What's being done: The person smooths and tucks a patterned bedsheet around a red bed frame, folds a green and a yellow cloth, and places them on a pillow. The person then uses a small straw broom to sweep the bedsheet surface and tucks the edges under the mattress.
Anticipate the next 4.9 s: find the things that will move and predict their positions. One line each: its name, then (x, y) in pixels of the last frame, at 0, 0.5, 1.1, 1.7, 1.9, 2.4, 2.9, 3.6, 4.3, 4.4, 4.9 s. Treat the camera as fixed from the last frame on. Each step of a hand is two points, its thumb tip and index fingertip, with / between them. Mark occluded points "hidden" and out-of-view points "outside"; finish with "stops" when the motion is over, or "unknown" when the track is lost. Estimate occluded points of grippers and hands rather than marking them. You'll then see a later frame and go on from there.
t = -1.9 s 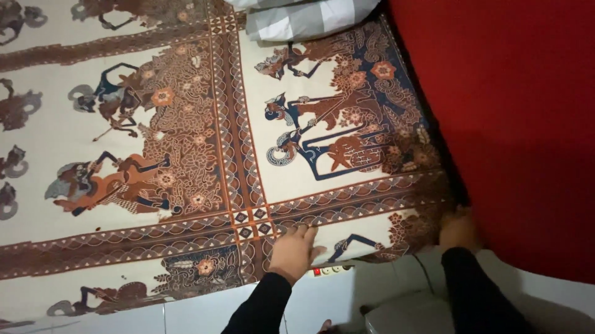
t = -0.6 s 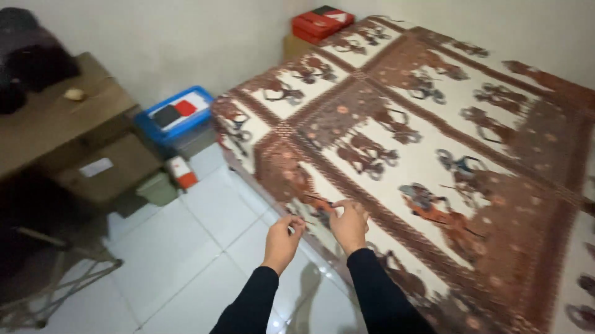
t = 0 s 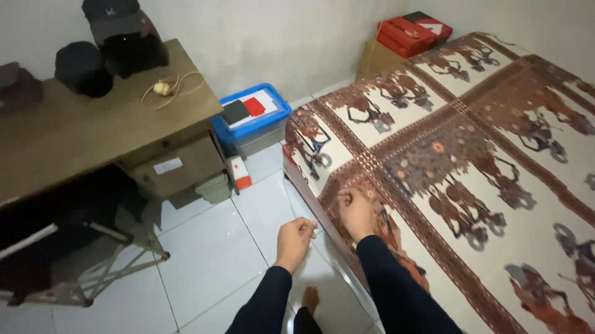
brown and cream patterned bedsheet: (456, 176) (456, 176) (384, 100) (370, 101) (371, 99) (376, 98) (376, 103) (241, 116) stops
charger with pale pink cable: (167, 89) (167, 89) (167, 89) (167, 89) (167, 89) (167, 89) (167, 89) (167, 89) (143, 94) (138, 97) (130, 104)
left hand: (314, 222)/(315, 231) (290, 134)/(293, 146) (283, 124)/(285, 129) (302, 124)/(301, 125) (301, 126)/(303, 125) (296, 119)/(296, 123) (293, 119)/(297, 118) (179, 123)/(173, 118) (130, 142)/(123, 140) (123, 145)/(120, 141) (124, 117)/(112, 120)
right hand: (341, 197)/(340, 194) (317, 127)/(316, 131) (302, 130)/(308, 130) (307, 117)/(311, 124) (310, 123)/(312, 127) (306, 117)/(309, 123) (298, 122)/(303, 117) (217, 108)/(219, 102) (155, 105)/(157, 97) (151, 109)/(146, 101) (140, 100)/(160, 92)

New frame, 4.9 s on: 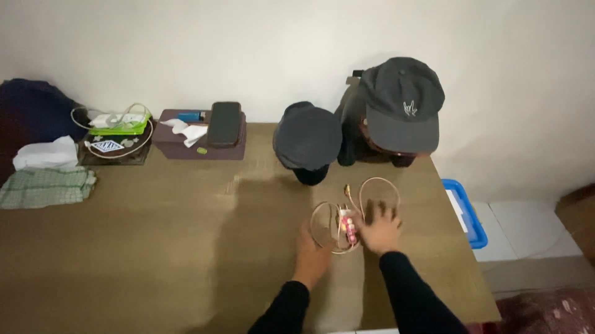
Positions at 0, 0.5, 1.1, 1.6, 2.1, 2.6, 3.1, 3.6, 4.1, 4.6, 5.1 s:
charger with pale pink cable: (349, 224) (313, 211) (142, 187) (132, 185) (107, 173) hidden hidden hidden hidden hidden hidden
left hand: (335, 240)/(308, 221) (296, 222)/(295, 212) (121, 203)/(111, 203) (129, 197)/(126, 186) (152, 180)/(160, 176) (301, 320)/(301, 327) outside outside outside outside outside
right hand: (355, 213)/(376, 201) (294, 217)/(314, 215) (131, 192)/(148, 165) (143, 186)/(144, 168) (163, 171)/(165, 171) outside unknown

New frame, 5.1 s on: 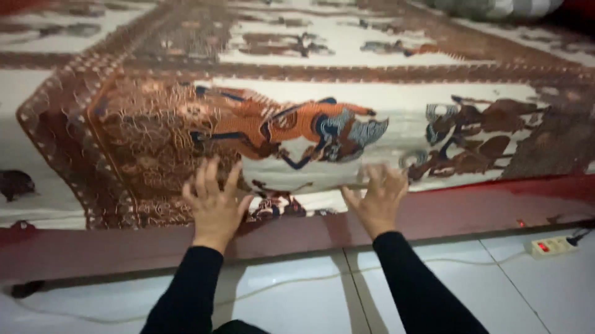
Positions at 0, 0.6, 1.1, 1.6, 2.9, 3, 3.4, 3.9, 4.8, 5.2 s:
brown and cream patterned bedsheet: (288, 107) (285, 114) (287, 117) (300, 113) (324, 119) (325, 118) (287, 114) (215, 115) (191, 124) (186, 117)
left hand: (247, 195)/(239, 162) (269, 203)/(255, 192) (270, 208)/(259, 189) (285, 200)/(265, 198) (345, 213)/(315, 189) (347, 208)/(316, 190) (273, 205)/(264, 189) (177, 214)/(158, 202) (119, 207)/(92, 207) (113, 199)/(92, 199)
right hand: (343, 187)/(368, 164) (336, 191)/(339, 186) (344, 196)/(341, 187) (325, 192)/(335, 189) (359, 199)/(376, 185) (354, 197)/(374, 183) (358, 196)/(364, 188) (200, 220)/(202, 197) (147, 222)/(145, 208) (116, 220)/(120, 198)

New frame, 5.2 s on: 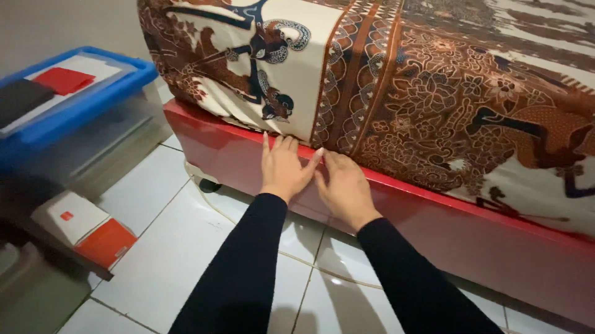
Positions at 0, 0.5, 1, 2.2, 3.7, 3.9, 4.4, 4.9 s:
brown and cream patterned bedsheet: (381, 93) (381, 84) (366, 82) (568, 50) (356, 44) (318, 36) (294, 52) (298, 55)
left hand: (322, 152)/(297, 144) (269, 137)/(249, 129) (282, 129)/(259, 132) (478, 79)/(449, 55) (184, 87)/(174, 78) (191, 94)/(177, 84) (170, 99)/(173, 103) (195, 112)/(175, 95)
right hand: (318, 172)/(324, 153) (291, 167)/(300, 149) (276, 156)/(288, 137) outside (235, 106)/(230, 86) (205, 114)/(202, 96) (207, 119)/(199, 110) (206, 115)/(205, 116)

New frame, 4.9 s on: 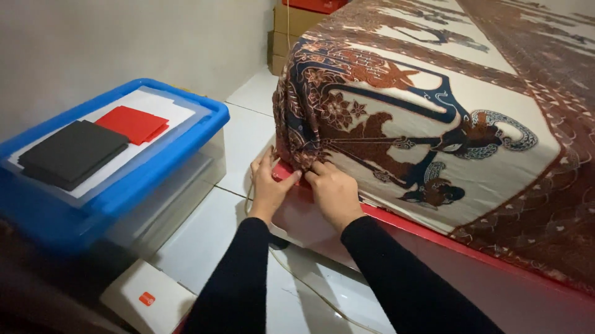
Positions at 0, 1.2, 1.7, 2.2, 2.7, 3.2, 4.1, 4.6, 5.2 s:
brown and cream patterned bedsheet: (442, 125) (508, 147) outside outside outside outside (518, 167) stops
left hand: (299, 174)/(270, 151) (349, 200)/(344, 200) (406, 232)/(412, 221) (565, 306)/(560, 275) outside outside outside outside unknown
right hand: (313, 179)/(310, 179) (339, 206)/(345, 206) (485, 256)/(487, 253) outside outside outside outside outside unknown

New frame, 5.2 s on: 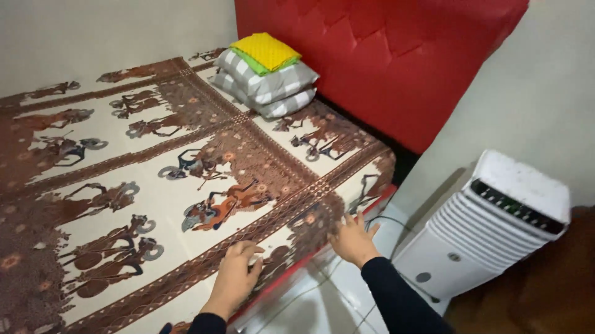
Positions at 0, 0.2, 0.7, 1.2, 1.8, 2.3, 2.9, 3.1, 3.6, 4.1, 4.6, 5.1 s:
yellow polka-dot cloth: (265, 50) (265, 50) (265, 50) (265, 50) (265, 50) (269, 53) (271, 60) (276, 59) stops
left hand: (259, 258)/(263, 251) (282, 228)/(283, 221) (249, 143)/(245, 145) (260, 97)/(260, 99) (257, 93)/(250, 95) (258, 85)/(256, 87) (275, 82)/(272, 81) (268, 74)/(268, 80) (203, 65)/(198, 67) (199, 76)/(188, 75) (202, 86)/(191, 80) (202, 82)/(191, 76)
right hand: (328, 234)/(336, 227) (360, 200)/(364, 194) (321, 135)/(323, 133) (302, 102)/(305, 99) (276, 67)/(271, 62) (266, 74)/(264, 74) (276, 64)/(279, 55) (277, 65)/(282, 57) (228, 38)/(231, 33) (225, 55)/(229, 51) (211, 64)/(209, 56) (210, 69)/(211, 66)

